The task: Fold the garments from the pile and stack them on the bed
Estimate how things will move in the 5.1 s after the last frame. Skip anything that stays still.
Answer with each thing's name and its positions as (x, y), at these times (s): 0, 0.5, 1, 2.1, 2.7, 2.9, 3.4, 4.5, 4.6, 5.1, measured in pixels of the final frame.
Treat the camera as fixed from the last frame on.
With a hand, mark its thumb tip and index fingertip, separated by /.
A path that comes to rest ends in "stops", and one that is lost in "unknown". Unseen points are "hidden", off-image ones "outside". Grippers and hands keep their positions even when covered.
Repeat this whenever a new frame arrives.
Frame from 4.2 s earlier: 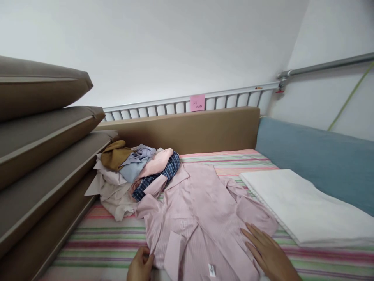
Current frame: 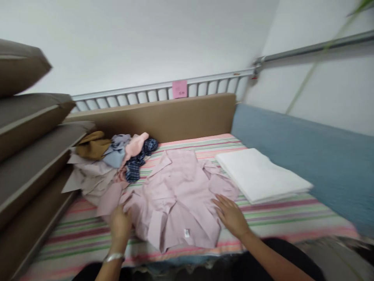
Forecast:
pale pink button-up shirt: (178, 195) (173, 195) (178, 194) (179, 197) (182, 192) (183, 191) (178, 190) (185, 185) (186, 188) (181, 187)
right hand: (218, 209)/(212, 201) (234, 194)/(231, 192) (229, 191)/(230, 195) (204, 197)/(201, 195) (200, 185)/(196, 186) (212, 176)/(207, 174) (219, 173)/(218, 176) (228, 166)/(224, 167) (226, 167)/(223, 167) (214, 166)/(211, 166)

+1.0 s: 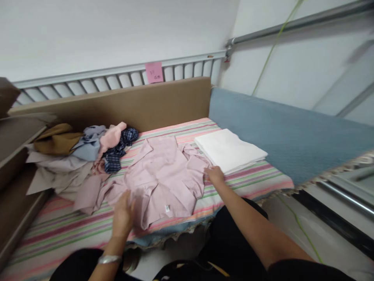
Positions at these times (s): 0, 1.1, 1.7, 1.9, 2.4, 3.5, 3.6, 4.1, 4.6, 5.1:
pale pink button-up shirt: (162, 180) (162, 181) (164, 176) (165, 175) (160, 175) (167, 170) (167, 172) (162, 172) (162, 174) (164, 177)
right hand: (204, 168)/(205, 171) (181, 177)/(179, 176) (178, 167)/(175, 168) (189, 157)/(185, 156) (195, 154)/(195, 157) (201, 146)/(199, 147) (200, 147)/(198, 148) (190, 148)/(187, 148) (172, 136)/(176, 138) (173, 137)/(175, 136)

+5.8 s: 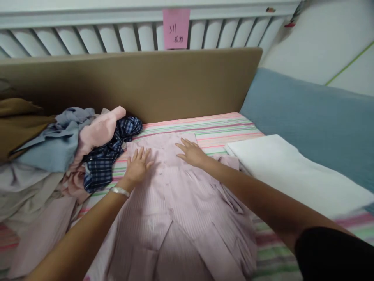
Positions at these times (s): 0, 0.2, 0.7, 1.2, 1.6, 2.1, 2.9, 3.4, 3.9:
pale pink button-up shirt: (172, 207) (171, 217) (171, 228) (167, 222) (170, 222) (169, 219) (170, 210) (170, 204) (167, 200)
left hand: (153, 162)/(150, 151) (146, 231)/(144, 204) outside outside outside outside/(153, 254) (211, 228)/(195, 196) (185, 191)/(183, 183) (155, 178)/(166, 173)
right hand: (178, 156)/(177, 146) (199, 213)/(190, 192) (255, 271)/(240, 246) (243, 243)/(244, 251) outside/(205, 247) (240, 233)/(227, 213) (228, 167)/(224, 163) (206, 152)/(206, 151) (186, 144)/(189, 144)

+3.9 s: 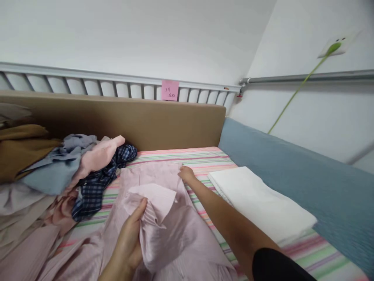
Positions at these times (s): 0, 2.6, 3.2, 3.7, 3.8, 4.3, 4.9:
pale pink button-up shirt: (158, 230) (145, 217) (146, 227) (140, 233) (145, 235) (148, 252) (145, 249)
left hand: (152, 199)/(161, 196) (180, 179)/(173, 170) (169, 169)/(165, 163) (119, 181)/(114, 184) (115, 178)/(109, 182) (80, 177)/(71, 178) (67, 200)/(79, 179)

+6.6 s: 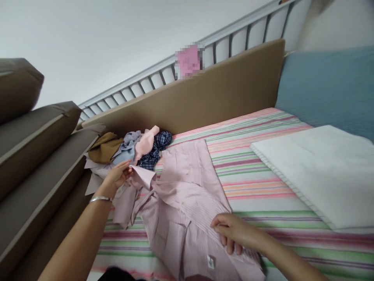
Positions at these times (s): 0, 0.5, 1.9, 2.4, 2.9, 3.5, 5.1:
pale pink button-up shirt: (187, 206) (189, 206) (182, 207) (185, 184) (193, 180) (191, 199) (192, 189)
left hand: (130, 164)/(131, 161) (142, 147)/(143, 141) (134, 147)/(133, 146) unknown
right hand: (214, 228)/(212, 230) (210, 214)/(205, 210) (189, 208)/(188, 210) (207, 212)/(204, 213) (216, 202)/(213, 204) (222, 192)/(220, 196) (203, 142)/(208, 143)

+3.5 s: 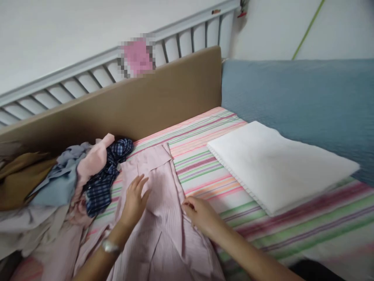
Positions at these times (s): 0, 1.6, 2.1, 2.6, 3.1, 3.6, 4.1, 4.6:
pale pink button-up shirt: (153, 222) (161, 199) (163, 207) (146, 225) (145, 236) (147, 232) (154, 224) (150, 231)
right hand: (184, 204)/(183, 209) (166, 146)/(171, 146) (169, 145)/(172, 143) (167, 236)/(166, 211) (187, 268)/(184, 239) (181, 249)/(176, 224) (194, 240)/(184, 225) (201, 234)/(191, 220)

